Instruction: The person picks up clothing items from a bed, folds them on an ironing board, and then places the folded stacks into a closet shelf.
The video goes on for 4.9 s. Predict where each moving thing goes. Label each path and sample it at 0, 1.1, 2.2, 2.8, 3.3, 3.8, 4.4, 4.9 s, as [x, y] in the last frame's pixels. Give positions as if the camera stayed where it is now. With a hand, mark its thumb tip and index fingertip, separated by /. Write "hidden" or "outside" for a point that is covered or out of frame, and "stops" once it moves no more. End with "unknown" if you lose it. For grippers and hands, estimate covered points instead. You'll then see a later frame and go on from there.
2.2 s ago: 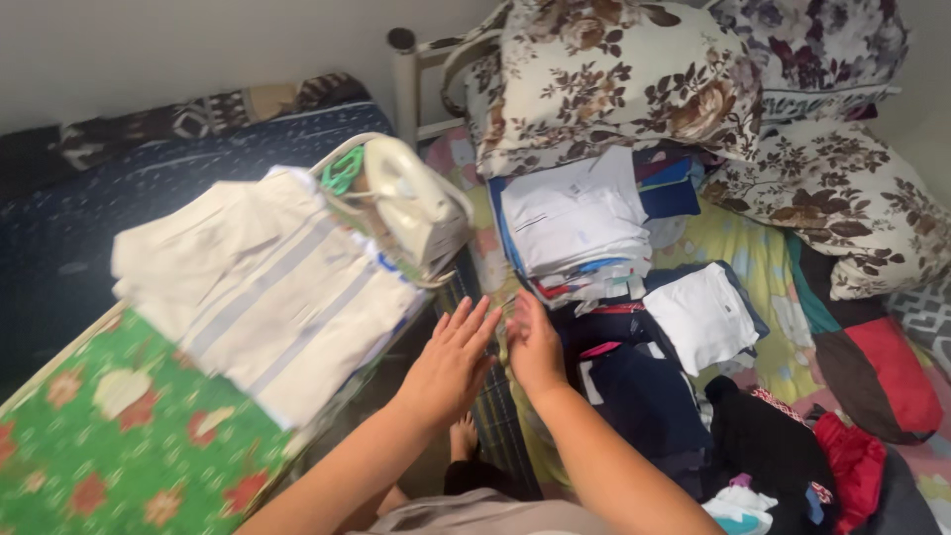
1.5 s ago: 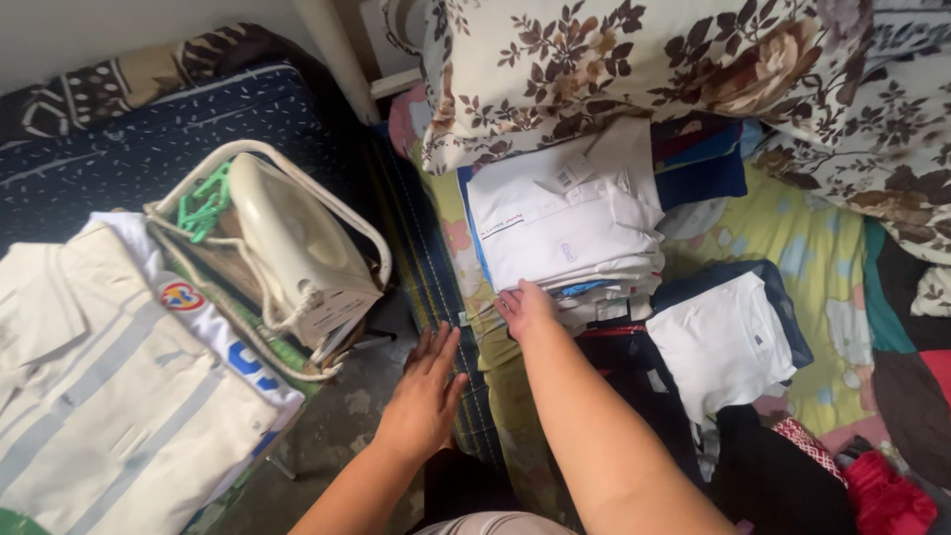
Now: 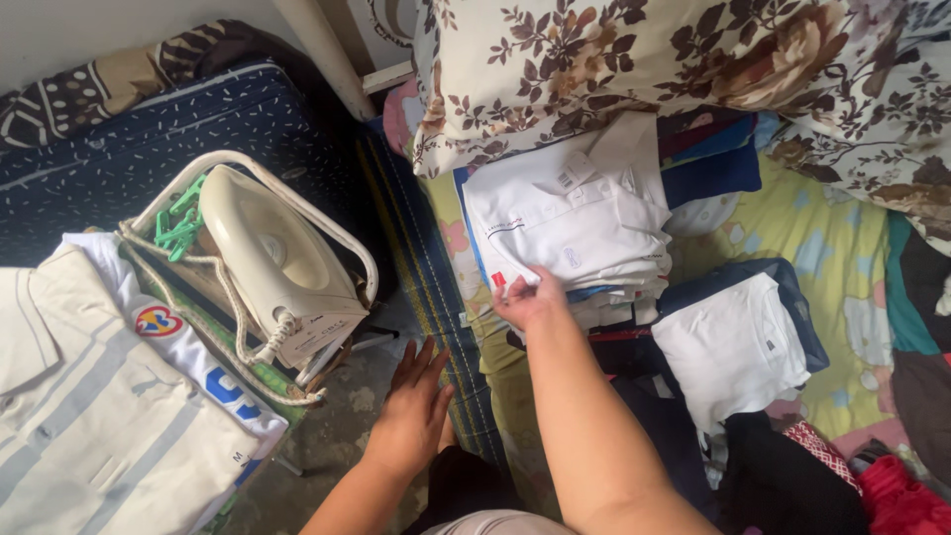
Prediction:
white polo shirt with tags: [565, 223] [561, 232] outside [57, 394] [90, 379] [59, 397] [14, 403] [14, 403]
left hand: [450, 389]/[445, 350] [445, 394]/[449, 374] outside outside/[5, 513] [46, 514]/[47, 515] outside/[65, 469] outside outside
right hand: [530, 264]/[525, 268] [584, 247]/[568, 236] outside [86, 358]/[121, 351] [115, 352]/[141, 321] [49, 404]/[21, 368] outside outside/[27, 501]

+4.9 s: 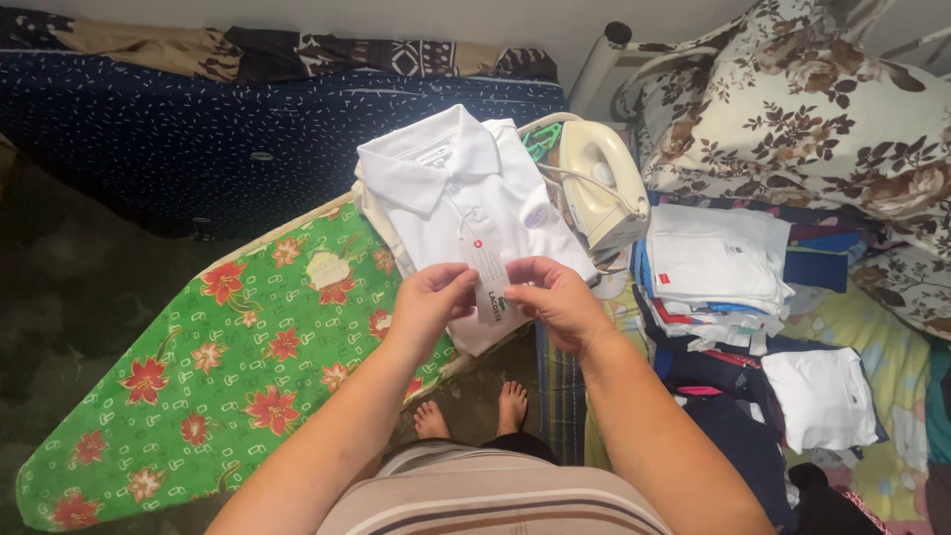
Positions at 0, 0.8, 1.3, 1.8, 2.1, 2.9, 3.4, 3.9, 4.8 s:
folded white T-shirts with red label: [718, 257] [718, 257] [718, 257] [718, 257] [718, 257] [718, 257] [751, 261] [744, 261] [810, 363]
left hand: [469, 275]/[476, 271] [473, 282]/[478, 289] [470, 289]/[470, 265] [467, 293]/[469, 269] [488, 302]/[487, 295] [680, 329]/[680, 320] [664, 315]/[660, 311] [665, 314]/[661, 310] [642, 281]/[701, 333]
right hand: [510, 290]/[506, 273] [510, 281]/[509, 288] [551, 248]/[547, 257] [551, 251]/[544, 257] [514, 288]/[515, 287] [654, 303]/[647, 304] [682, 285]/[662, 291] [687, 282]/[667, 290] [849, 391]/[798, 372]

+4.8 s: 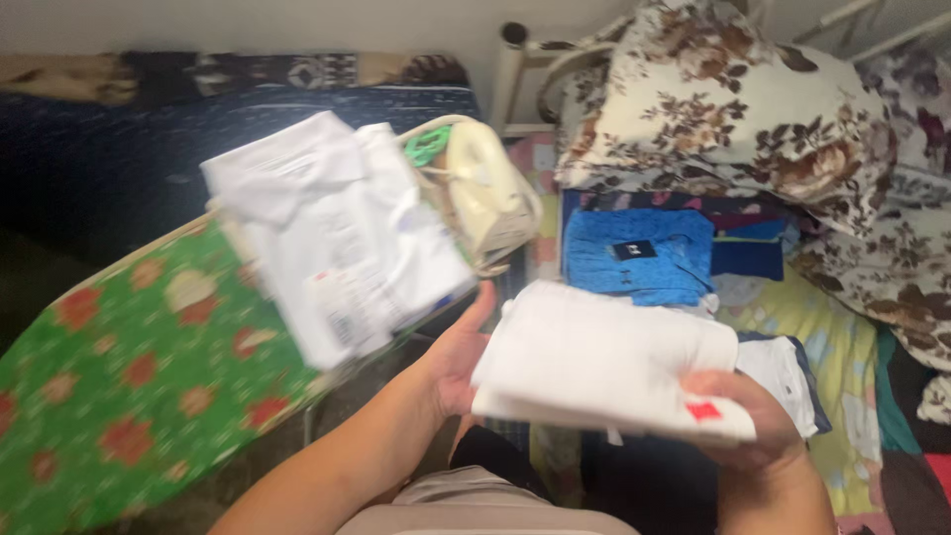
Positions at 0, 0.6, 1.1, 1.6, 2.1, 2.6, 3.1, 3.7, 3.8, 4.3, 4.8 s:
folded white T-shirts with red label: [609, 361] [264, 190] outside outside [66, 451] [62, 435] [23, 431] [22, 474] [1, 488] [46, 454] [29, 455]
left hand: [481, 288]/[551, 337] outside/[53, 159] outside outside [2, 506]/[15, 485] [99, 441]/[116, 440] [50, 439]/[91, 436] outside outside [36, 484]/[53, 475] [36, 476]/[52, 469]
right hand: [699, 387]/[657, 371] [386, 222]/[242, 172] [13, 260]/outside [76, 427]/[74, 404] [175, 428]/[191, 414] [108, 387]/[145, 323] [101, 487]/[48, 481] [130, 295]/[149, 288] [121, 298]/[134, 287] [86, 400]/[65, 374] [50, 436]/[49, 416]

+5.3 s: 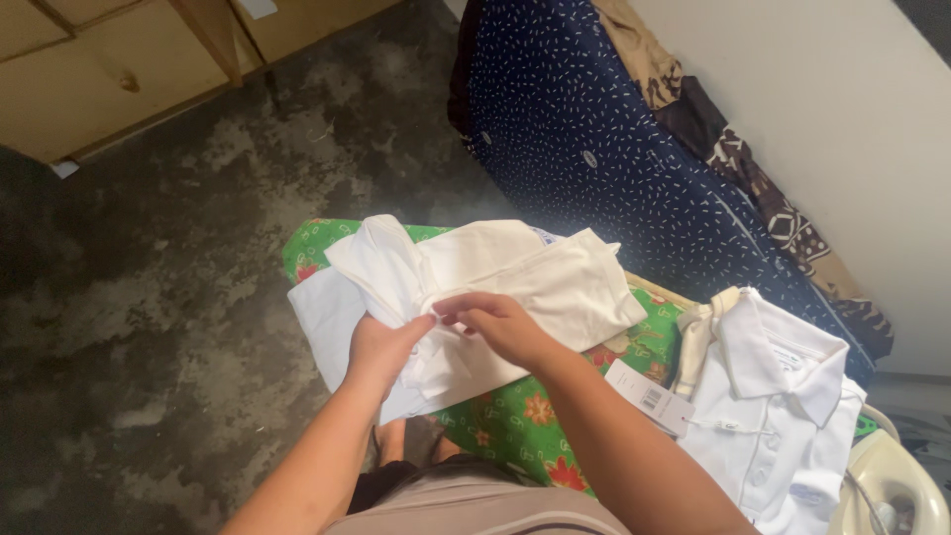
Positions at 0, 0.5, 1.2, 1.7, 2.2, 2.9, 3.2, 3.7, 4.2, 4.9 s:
folded white T-shirts with red label: [453, 312] [396, 326] [341, 330] [407, 306] [422, 312] [441, 308] [412, 298] [478, 329] [692, 355] [692, 361]
left hand: [433, 318]/[423, 308] [290, 341]/[296, 322] [272, 356]/[269, 317] [420, 330]/[411, 326] [366, 284]/[351, 242] [381, 276]/[364, 241] [362, 289]/[376, 268] [414, 331]/[454, 301] [677, 389]/[660, 343] [681, 408]/[715, 351]
right hand: [465, 317]/[439, 307] [581, 243]/[599, 249] [489, 358]/[491, 319] [465, 321]/[450, 303] [485, 311]/[496, 268] [537, 333]/[576, 346] [398, 349]/[450, 364] [493, 395]/[584, 391] [779, 405]/[824, 391] [729, 422]/[822, 417]

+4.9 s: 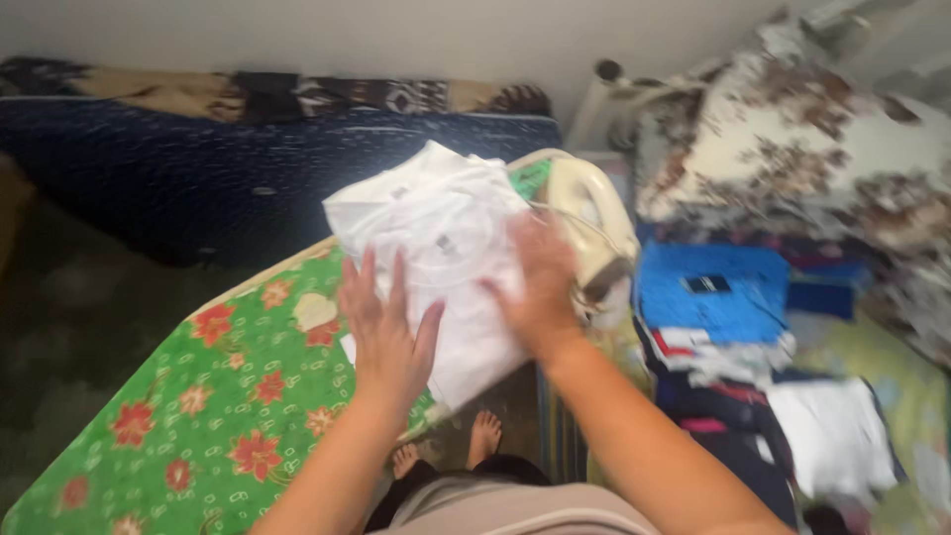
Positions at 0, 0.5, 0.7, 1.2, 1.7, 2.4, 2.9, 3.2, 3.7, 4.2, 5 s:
folded white T-shirts with red label: [438, 267] [468, 284] [468, 284] [468, 284] [468, 284] [468, 284] [468, 284] [468, 284] [468, 284] hidden hidden
bright blue patterned polo shirt: [713, 290] [713, 290] [713, 290] [713, 290] [763, 316] [769, 311] [813, 424] [714, 392] [481, 259] [476, 265] [480, 269]
left hand: [439, 313]/[399, 262] [511, 317]/[501, 261] [561, 324]/[557, 271] [713, 388]/[721, 351] [680, 382]/[677, 360] [673, 378]/[669, 379] [735, 340]/[818, 388] [606, 248]/[719, 269] [402, 263]/[452, 257] [442, 301]/[395, 278] [526, 334]/[486, 285]
right hand: [483, 283]/[512, 224] [537, 365]/[548, 321] [581, 392]/[586, 352] [694, 343]/[708, 331] [687, 331]/[694, 325] [740, 330]/[744, 321] [871, 495]/[841, 466] [873, 525]/[786, 511] [586, 323]/[566, 298] [565, 310]/[573, 288] [582, 316]/[587, 298]

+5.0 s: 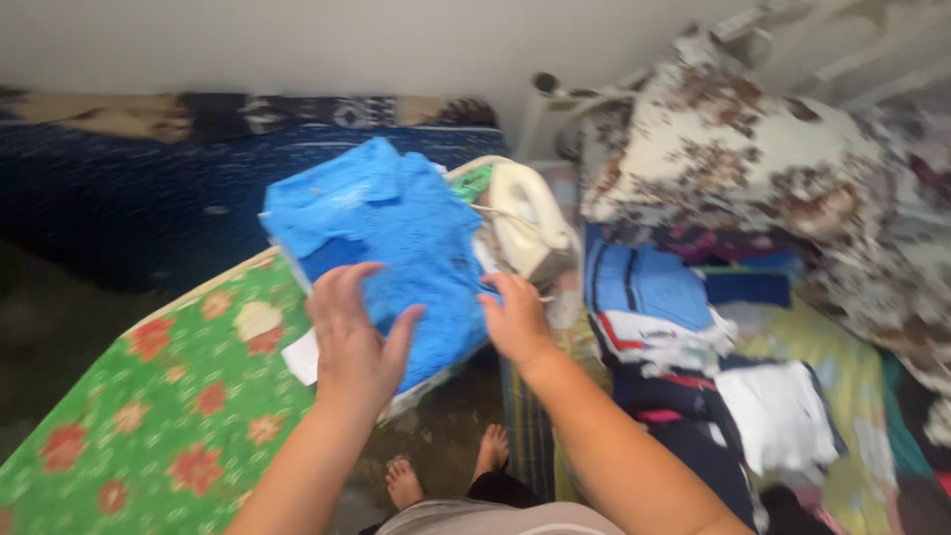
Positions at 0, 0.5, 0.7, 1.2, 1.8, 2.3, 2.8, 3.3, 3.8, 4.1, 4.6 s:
light blue polo with navy stripes: [649, 285] [649, 285] [649, 285] [671, 290] [680, 285] [694, 261] [514, 408] [396, 249] [399, 272] [412, 264] [412, 264]
left hand: [403, 305]/[351, 258] [762, 477]/[796, 464] [803, 391]/[828, 379] [634, 322]/[623, 312] [616, 333]/[611, 330] [605, 311]/[630, 337] [408, 288]/[491, 281] [356, 253]/[345, 241] [375, 306]/[303, 285] [433, 275]/[414, 233] [636, 328]/[658, 287]
right hand: [482, 295]/[486, 278] [614, 341]/[627, 326] [621, 325]/[628, 313] [614, 304]/[619, 289] [644, 288]/[646, 281] [753, 313]/[744, 288] [660, 374]/[598, 363] [448, 222]/[448, 227] [453, 263]/[463, 236] [422, 277]/[417, 229] [596, 313]/[601, 288]

